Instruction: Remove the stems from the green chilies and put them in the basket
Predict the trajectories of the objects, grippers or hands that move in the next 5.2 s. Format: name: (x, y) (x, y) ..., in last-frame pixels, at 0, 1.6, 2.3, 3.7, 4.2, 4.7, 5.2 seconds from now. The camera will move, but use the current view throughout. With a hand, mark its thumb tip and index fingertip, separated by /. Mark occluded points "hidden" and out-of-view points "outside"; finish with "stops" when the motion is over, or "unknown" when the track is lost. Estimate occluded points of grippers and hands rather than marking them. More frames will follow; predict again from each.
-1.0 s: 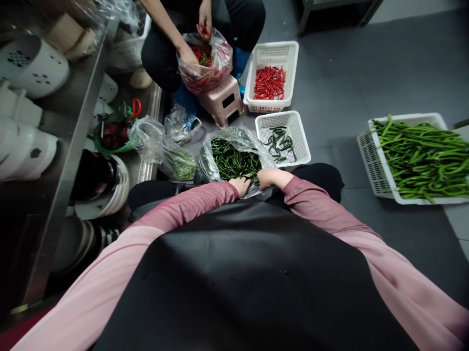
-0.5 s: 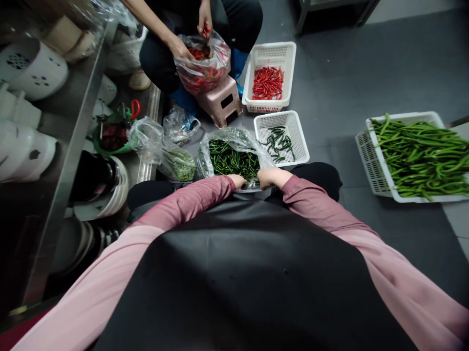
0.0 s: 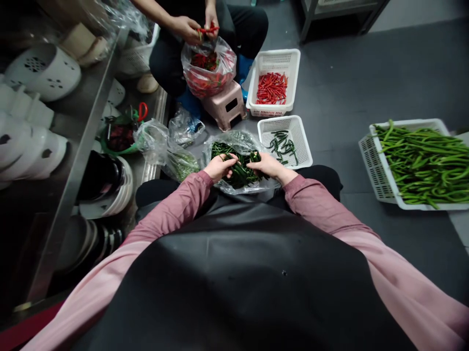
bunch of green chilies: (253, 160) (244, 162) (252, 160) (248, 165) (251, 163) (241, 168) (249, 168)
left hand: (240, 160)/(237, 159) (235, 149)/(236, 155) (239, 147)/(238, 157) (230, 151)/(231, 152) (249, 164)/(242, 168) (236, 147)/(234, 155) (241, 162)/(240, 166)
right hand: (247, 166)/(247, 165) (241, 169)/(242, 167) (248, 153)/(246, 156) (242, 165)/(242, 160) (248, 160)/(245, 155) (236, 172)/(239, 168) (243, 164)/(243, 162)

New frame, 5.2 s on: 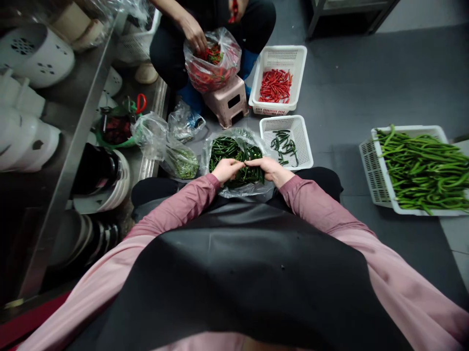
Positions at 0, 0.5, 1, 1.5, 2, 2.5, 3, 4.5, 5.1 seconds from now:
bunch of green chilies: (251, 168) (248, 161) (246, 170) (251, 169) (252, 171) (243, 170) (246, 167) (289, 146) (289, 146)
left hand: (243, 161)/(242, 165) (237, 158)/(234, 162) (236, 147)/(240, 154) (242, 150)/(239, 158) (235, 141)/(232, 150) (225, 127)/(228, 138) (241, 153)/(234, 160) (236, 175)/(238, 176) (243, 171)/(241, 174)
right hand: (245, 164)/(245, 161) (243, 163)/(245, 158) (238, 172)/(239, 167) (245, 171)/(244, 167) (244, 173)/(244, 167) (238, 174)/(236, 166) (242, 171)/(242, 163) (302, 124)/(306, 127) (249, 166)/(249, 164)

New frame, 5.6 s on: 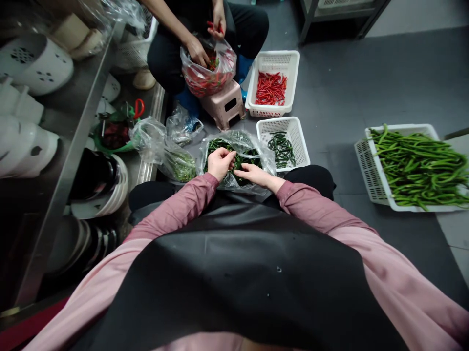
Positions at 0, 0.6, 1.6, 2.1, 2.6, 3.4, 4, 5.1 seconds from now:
bunch of green chilies: (237, 166) (241, 169) (252, 162) (258, 166) (249, 163) (262, 163) (258, 163) (245, 171)
left hand: (237, 152)/(232, 158) (242, 157)/(238, 164) (238, 160)/(237, 160) (252, 180)/(249, 180) (247, 156)/(249, 156) (246, 183)/(244, 185) (249, 182)/(248, 181) (244, 157)/(239, 165)
right hand: (233, 173)/(236, 175) (240, 173)/(240, 173) (255, 165)/(251, 165) (252, 168)/(251, 167) (241, 165)/(246, 163) (256, 164)/(254, 162) (250, 166)/(250, 167) (242, 179)/(243, 179)

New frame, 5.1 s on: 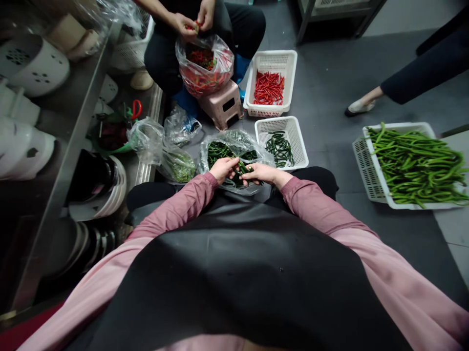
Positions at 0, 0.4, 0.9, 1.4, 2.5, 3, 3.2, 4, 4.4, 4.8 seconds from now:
bunch of green chilies: (243, 171) (239, 176) (258, 158) (264, 159) (250, 170) (248, 167) (250, 167) (255, 164) (248, 165) (269, 157)
left hand: (242, 157)/(238, 165) (242, 163)/(237, 170) (240, 179)/(239, 176) (255, 183)/(254, 181) (238, 168)/(235, 172) (245, 158)/(239, 165) (243, 162)/(242, 169) (245, 165)/(245, 167) (242, 150)/(244, 154) (248, 182)/(250, 182)
right hand: (240, 179)/(241, 178) (241, 183)/(240, 183) (250, 162)/(251, 163) (252, 160)/(257, 163) (246, 175)/(243, 172) (243, 170)/(243, 169) (247, 166)/(247, 164) (247, 167)/(247, 163) (245, 170)/(241, 162) (260, 148)/(261, 148)

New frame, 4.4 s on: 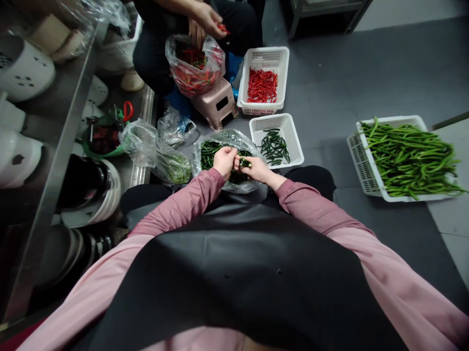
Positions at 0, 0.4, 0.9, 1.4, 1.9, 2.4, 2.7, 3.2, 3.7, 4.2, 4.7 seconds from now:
bunch of green chilies: (243, 165) (264, 156) (263, 157) (248, 163) (241, 164) (239, 168) (240, 166) (244, 163) (247, 162) (242, 159) (242, 158)
left hand: (237, 150)/(238, 154) (245, 181)/(247, 181) (248, 180)/(248, 181) (232, 164)/(232, 165) (232, 156)/(232, 157) (232, 152)/(233, 150) (235, 148)/(234, 147) (221, 153)/(223, 151) (245, 166)/(241, 168) (239, 163)/(234, 169) (237, 163)/(234, 169)
right hand: (241, 170)/(236, 162) (254, 147)/(255, 147) (252, 150)/(254, 149) (239, 168)/(240, 165) (231, 167)/(237, 165) (228, 165)/(236, 165) (228, 164)/(236, 163) (235, 160)/(232, 162) (247, 155)/(239, 152) (243, 156)/(237, 151) (238, 158)/(235, 152)

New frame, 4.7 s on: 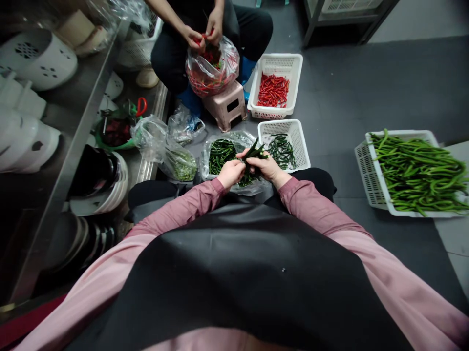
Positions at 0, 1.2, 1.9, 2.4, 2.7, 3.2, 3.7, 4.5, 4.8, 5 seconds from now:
bunch of green chilies: (251, 160) (249, 165) (248, 165) (289, 145) (278, 150) hidden hidden hidden hidden hidden
small bunch of green chilies: hidden hidden hidden hidden hidden hidden (261, 161) (238, 166) (243, 166) (255, 158)
left hand: (246, 165)/(242, 170) (240, 164)/(241, 167) (243, 155)/(239, 161) (249, 181)/(249, 182) (251, 182)/(249, 184) (249, 179)/(249, 180) (232, 149)/(231, 151) (239, 156)/(235, 165) (234, 152)/(230, 163) (239, 164)/(240, 168)
right hand: (247, 160)/(244, 153) (242, 163)/(243, 164) (244, 171)/(246, 169) (287, 132)/(288, 133) (278, 155)/(282, 153) (276, 187)/(275, 187) (253, 169)/(254, 165) (236, 173)/(240, 173) (240, 168)/(243, 168) (245, 161)/(250, 161)

